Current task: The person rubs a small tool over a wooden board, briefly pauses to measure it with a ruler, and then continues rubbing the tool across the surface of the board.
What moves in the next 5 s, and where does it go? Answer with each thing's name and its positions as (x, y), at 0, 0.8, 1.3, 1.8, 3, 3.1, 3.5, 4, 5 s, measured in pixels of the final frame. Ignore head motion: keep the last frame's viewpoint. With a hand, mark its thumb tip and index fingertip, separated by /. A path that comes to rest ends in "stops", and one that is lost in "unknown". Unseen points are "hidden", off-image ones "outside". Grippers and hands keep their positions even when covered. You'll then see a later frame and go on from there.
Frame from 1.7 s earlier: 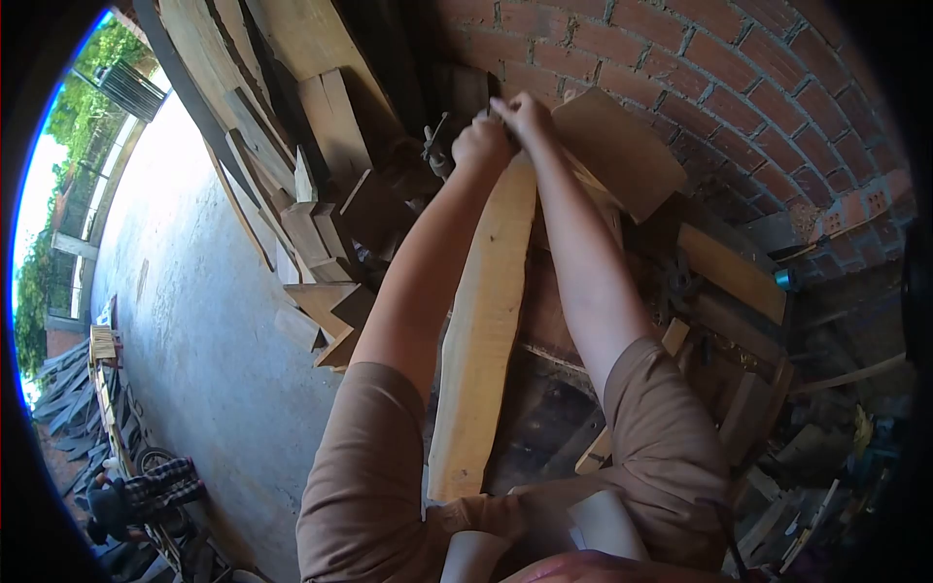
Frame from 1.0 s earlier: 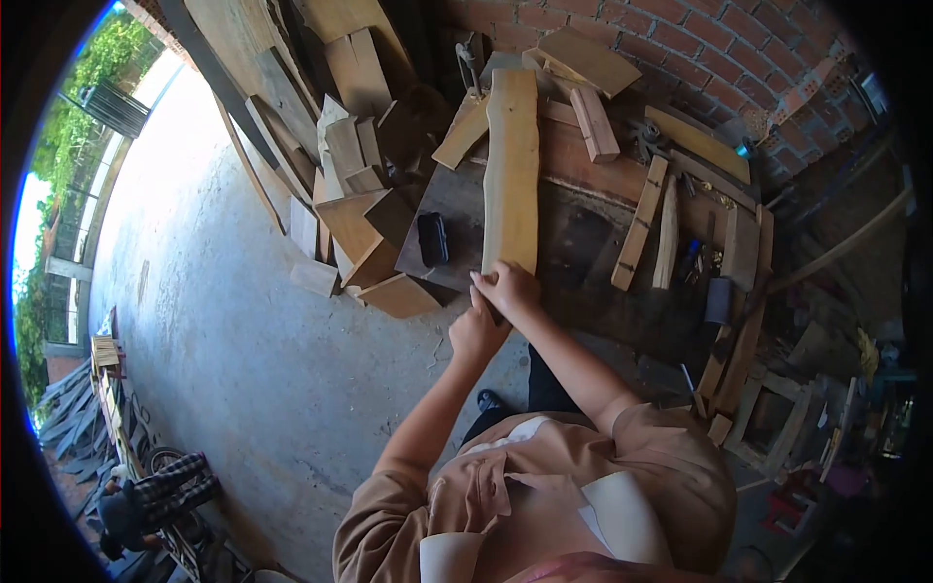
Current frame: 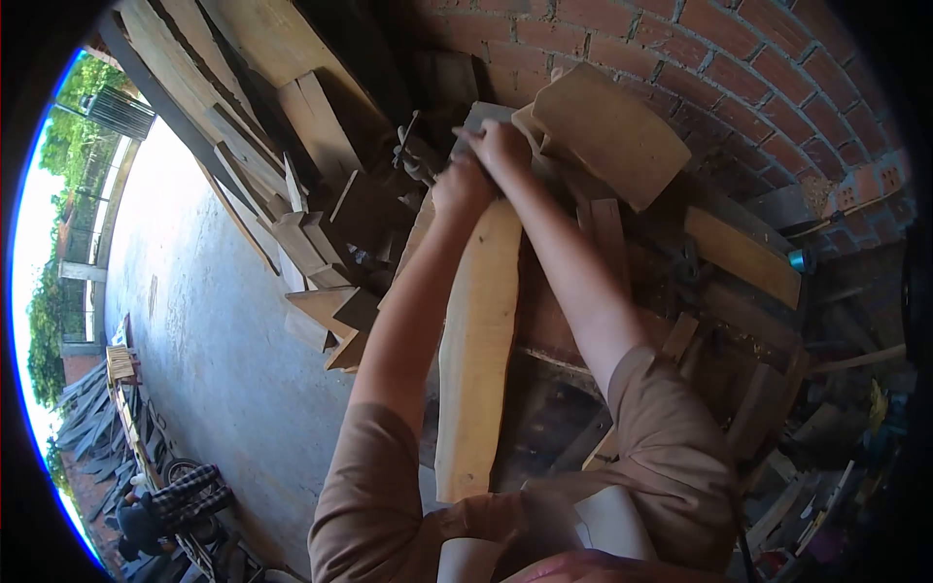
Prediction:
small sanding block with dark sandpaper: (480, 160) (451, 484) (470, 493) hidden (476, 497) (483, 474) (511, 238) (497, 142) (474, 382)
left hand: (491, 178)/(457, 155) (474, 494)/(423, 459) (490, 506)/(444, 475) (508, 200)/(482, 183) (495, 511)/(449, 481) (500, 491)/(452, 457) (517, 247)/(482, 224) (514, 177)/(475, 158) (492, 417)/(443, 377)
right hand: (456, 134)/(485, 138) (426, 459)/(463, 460) (452, 479)/(478, 480) (474, 162)/(509, 162) (456, 487)/(484, 484) (460, 463)/(489, 460) (484, 206)/(517, 208) (453, 111)/(513, 107) (450, 369)/(480, 368)

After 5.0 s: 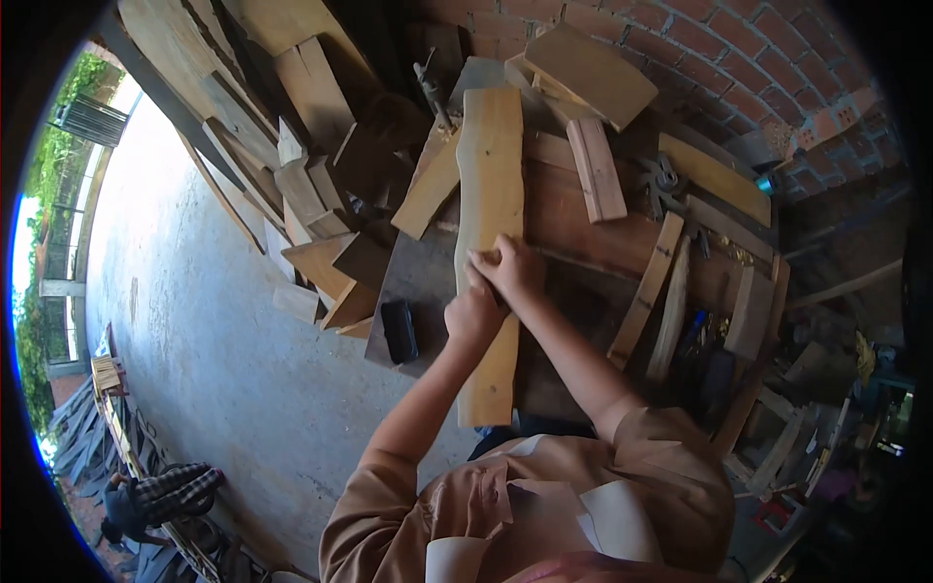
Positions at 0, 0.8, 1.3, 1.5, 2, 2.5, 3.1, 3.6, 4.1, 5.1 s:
small sanding block with dark sandpaper: (493, 277) (477, 232) (464, 427) (468, 386) (488, 83) (462, 250) (478, 393) (496, 308) (517, 194) (511, 221)
left hand: (512, 313)/(461, 277) (500, 256)/(455, 237) (486, 443)/(437, 414) (489, 400)/(439, 367) (498, 96)/(472, 87) (489, 276)/(435, 245) (499, 408)/(453, 379) (499, 112)/(480, 108) (544, 226)/(494, 202) (526, 234)/(480, 200)
right hand: (470, 262)/(498, 262) (445, 200)/(486, 201) (442, 415)/(470, 410) (445, 365)/(475, 360) (465, 62)/(493, 66) (424, 235)/(468, 221) (460, 375)/(488, 373) (470, 87)/(495, 81) (495, 170)/(528, 170) (490, 189)/(515, 182)

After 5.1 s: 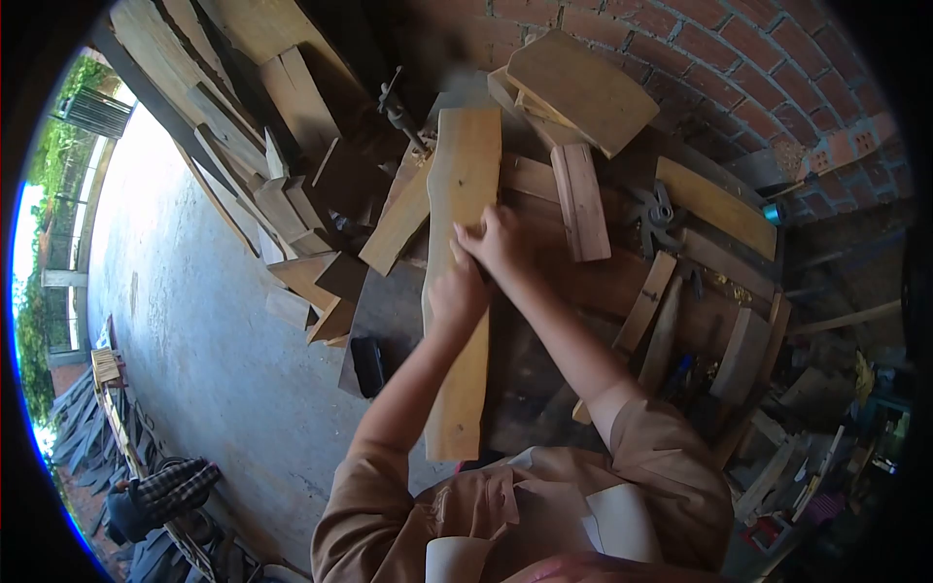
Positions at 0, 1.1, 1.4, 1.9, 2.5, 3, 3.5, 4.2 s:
small sanding block with dark sandpaper: (480, 262) (448, 453) (458, 433) (451, 388) (442, 308) (452, 432) (444, 416) (430, 388)
left hand: (496, 276)/(448, 238) (467, 462)/(428, 427) (475, 440)/(435, 403) (480, 108)/(452, 97) (470, 330)/(406, 283) (472, 447)/(424, 411) (474, 147)/(449, 132) (449, 407)/(407, 379)
right hand: (459, 228)/(487, 219) (432, 427)/(457, 423) (444, 401)/(477, 392) (455, 81)/(482, 74) (405, 274)/(453, 262) (430, 413)/(459, 410) (439, 108)/(471, 104) (393, 364)/(444, 346)

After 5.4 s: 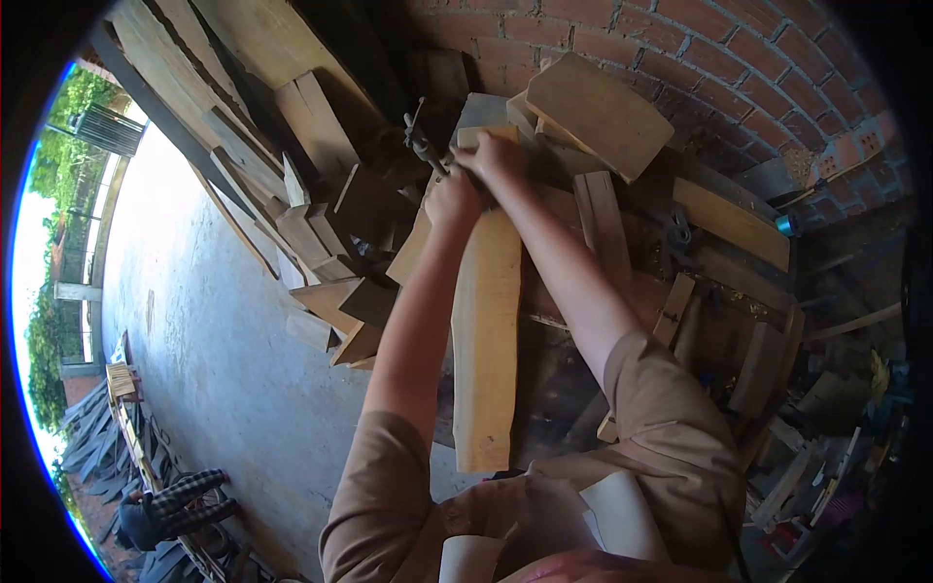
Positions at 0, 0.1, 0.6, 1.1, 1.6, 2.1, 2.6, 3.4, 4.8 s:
long pale wavy-edged wooden board: (488, 294) (488, 294) (488, 294) (488, 294) (484, 306) (484, 294) (487, 306) (609, 347) (625, 306)
small sanding block with dark sandpaper: hidden hidden (502, 381) (528, 480) (623, 463) (658, 433) (653, 430) (646, 458) (692, 419)
left hand: (492, 195)/(460, 174) (493, 156)/(464, 145) (523, 412)/(470, 362) (518, 516)/(500, 485) (456, 416)/(447, 405) (469, 381)/(456, 386) (470, 401)/(456, 415) (566, 425)/(546, 427) (573, 397)/(561, 402)
right hand: (456, 155)/(485, 151) (457, 118)/(488, 114) (482, 362)/(522, 361) (526, 475)/(548, 479) (633, 453)/(650, 459) (674, 414)/(686, 423) (667, 415)/(681, 425) (666, 452)/(675, 457) (706, 395)/(721, 395)

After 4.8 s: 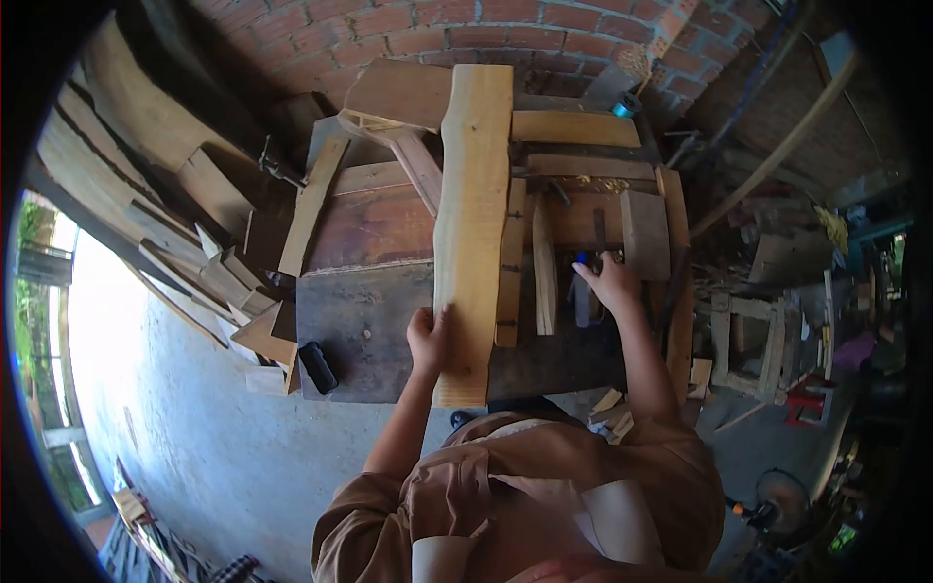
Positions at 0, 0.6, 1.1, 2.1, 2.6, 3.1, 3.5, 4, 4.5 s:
long pale wavy-edged wooden board: (471, 226) (300, 211) (243, 212) (394, 233) (413, 297) (431, 267) stops
short reddish wooden block: (418, 171) (417, 165) (345, 189) (336, 199) stops
left hand: (443, 308)/(438, 319) (318, 320)/(326, 330) (252, 317)/(261, 325) (357, 320)/(356, 331) (395, 375)/(394, 386) (416, 334)/(412, 348) (422, 334)/(404, 336) (468, 335)/(428, 300) (463, 350)/(425, 319)
right hand: (576, 264)/(600, 263) (419, 197)/(435, 160) (343, 207)/(363, 174) (390, 279)/(400, 278) (421, 337)/(434, 337) (439, 297)/(459, 297) (492, 274)/(507, 272) (581, 292)/(612, 260) (586, 289)/(610, 267)

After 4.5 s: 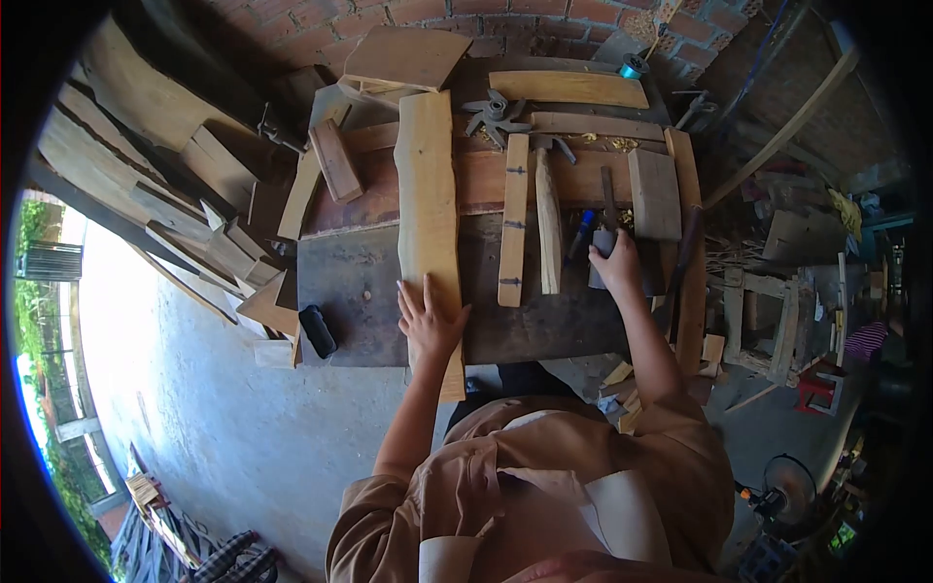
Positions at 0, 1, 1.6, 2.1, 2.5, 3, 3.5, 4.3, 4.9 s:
small sanding block with dark sandpaper: (601, 262) (446, 360) (436, 374) (437, 365) (439, 277) (423, 77) (406, 284) (409, 169) (363, 104)
left hand: (464, 309)/(424, 276) (457, 382)/(461, 374) (454, 403)/(415, 375) (458, 391)/(427, 375) (459, 310)/(426, 279) (438, 88)/(411, 78) (436, 304)/(380, 279) (423, 192)/(395, 173) (396, 118)/(346, 106)
right hand: (592, 248)/(618, 225) (442, 354)/(458, 318) (429, 370)/(444, 348) (424, 366)/(442, 341) (432, 278)/(446, 264) (416, 67)/(434, 59) (387, 280)/(415, 257) (401, 168)/(418, 162) (346, 90)/(373, 78)

